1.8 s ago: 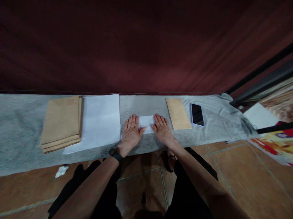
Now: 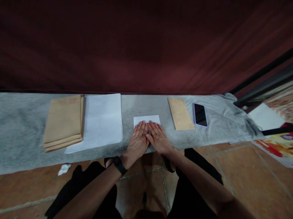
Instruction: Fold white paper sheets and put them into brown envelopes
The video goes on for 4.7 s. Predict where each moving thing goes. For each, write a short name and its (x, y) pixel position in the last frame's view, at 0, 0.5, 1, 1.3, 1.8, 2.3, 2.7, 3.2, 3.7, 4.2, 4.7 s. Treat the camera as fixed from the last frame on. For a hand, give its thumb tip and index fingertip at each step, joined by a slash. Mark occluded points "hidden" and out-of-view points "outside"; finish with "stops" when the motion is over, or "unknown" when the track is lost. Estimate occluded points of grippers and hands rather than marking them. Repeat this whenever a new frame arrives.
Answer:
left hand: (146, 137)/(147, 125) (147, 137)/(148, 126) (150, 137)/(148, 126) (148, 135)/(144, 124) (145, 134)/(138, 121) (144, 132)/(137, 121) (151, 136)/(150, 124) (148, 133)/(148, 123) (147, 129)/(148, 119) (144, 127)/(143, 117) (141, 124)/(141, 116)
right hand: (147, 136)/(147, 125) (148, 136)/(149, 125) (152, 133)/(154, 122) (155, 131)/(157, 120) (156, 129)/(159, 119) (160, 127)/(160, 118) (152, 129)/(151, 121) (150, 129)/(150, 120) (150, 127)/(150, 119) (154, 125)/(154, 116) (156, 122)/(154, 114)

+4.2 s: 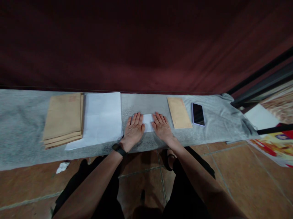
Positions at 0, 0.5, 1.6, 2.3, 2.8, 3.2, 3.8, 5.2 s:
folded white paper sheet: (147, 123) (147, 123) (148, 122) (147, 118) (146, 116) (143, 116) (151, 121) (153, 132)
left hand: (143, 125)/(142, 116) (140, 122)/(140, 115) (138, 118)/(138, 115) (138, 114)/(136, 115) (136, 114)/(134, 114) (136, 112)/(132, 106) (142, 120)/(143, 120) (146, 132)/(149, 130)
right hand: (153, 124)/(153, 115) (155, 121)/(153, 113) (158, 114)/(158, 114) (155, 120)/(154, 119) (156, 117)/(155, 117) (153, 122)/(154, 126) (151, 122)/(149, 121) (149, 124)/(144, 119)

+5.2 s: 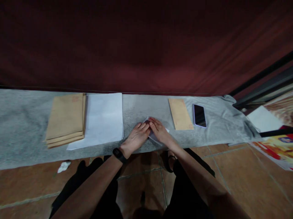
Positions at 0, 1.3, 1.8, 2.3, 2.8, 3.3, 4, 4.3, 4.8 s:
folded white paper sheet: (154, 133) (153, 131) (154, 127) (152, 123) (151, 124) (152, 118) stops
brown envelope: (66, 116) (66, 116) (66, 116) (60, 115) (57, 108) (90, 110) (135, 113) (137, 112) (144, 119)
left hand: (147, 133)/(149, 131) (143, 133)/(148, 124) (140, 125)/(143, 123) (90, 113)/(73, 109) (68, 124)/(33, 118) unknown
right hand: (150, 125)/(145, 120) (156, 135)/(157, 124) (165, 135)/(158, 127) (158, 126)/(158, 125) (160, 126)/(160, 122) (159, 124)/(160, 114) (153, 124)/(151, 121) (155, 121)/(155, 120) (160, 121)/(156, 118)

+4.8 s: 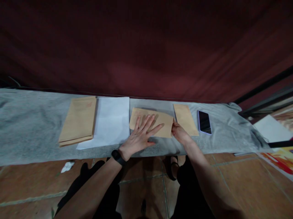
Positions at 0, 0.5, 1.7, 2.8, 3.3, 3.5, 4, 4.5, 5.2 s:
brown envelope: (152, 123) (154, 130) (151, 131) (154, 135) (154, 136) (153, 136) (150, 131) (149, 129) (148, 131)
left hand: (154, 142)/(162, 125) (157, 144)/(164, 124) (152, 143)/(157, 122) (154, 147)/(160, 127) (154, 147)/(160, 128) (153, 147)/(160, 128) (151, 140)/(157, 124) (151, 138)/(157, 123) (149, 142)/(154, 123)
right hand: (166, 125)/(162, 123) (170, 127)/(166, 127) (169, 130)/(168, 127) unknown

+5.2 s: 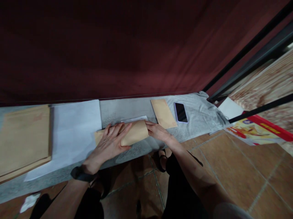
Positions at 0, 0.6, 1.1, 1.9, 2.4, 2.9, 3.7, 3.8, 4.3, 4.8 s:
folded white paper sheet: (136, 119) (136, 119) (137, 131) (146, 118) (150, 112) (148, 116) (147, 122) (146, 123) (146, 123) (145, 120)
brown envelope: (125, 134) (120, 131) (114, 129) (114, 130) (113, 130) (112, 131) (117, 132) (118, 132) (119, 132) (121, 132)
left hand: (129, 145)/(131, 124) (126, 140)/(124, 120) (121, 137)/(117, 118) (122, 138)/(118, 119) (122, 138)/(117, 118) (121, 139)/(117, 118) (125, 141)/(123, 121) (125, 141)/(124, 121) (127, 142)/(125, 121) (128, 142)/(127, 122)
right hand: (148, 131)/(141, 132) (149, 122)/(145, 117) (142, 125)/(145, 120) (152, 115)/(152, 114) (160, 111)/(159, 111) unknown

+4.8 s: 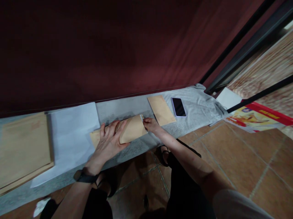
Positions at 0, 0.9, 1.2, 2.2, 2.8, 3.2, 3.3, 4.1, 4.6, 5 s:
brown envelope: (119, 132) (120, 131) (122, 128) (125, 119) (119, 120) (126, 124) stops
left hand: (128, 141)/(125, 121) (128, 141)/(125, 122) (129, 139)/(123, 120) (130, 132)/(130, 136) (127, 131)/(125, 127) (127, 134)/(125, 127) (126, 133)/(122, 126) (126, 130)/(125, 123) (131, 123)/(131, 115) (131, 112)/(131, 106)
right hand: (140, 124)/(141, 127) (137, 124)/(138, 123) (138, 122)/(140, 122) (142, 119)/(142, 117) (137, 128)/(136, 126) (141, 126)/(140, 124) (139, 129)/(139, 126) (133, 136)/(131, 126) stops

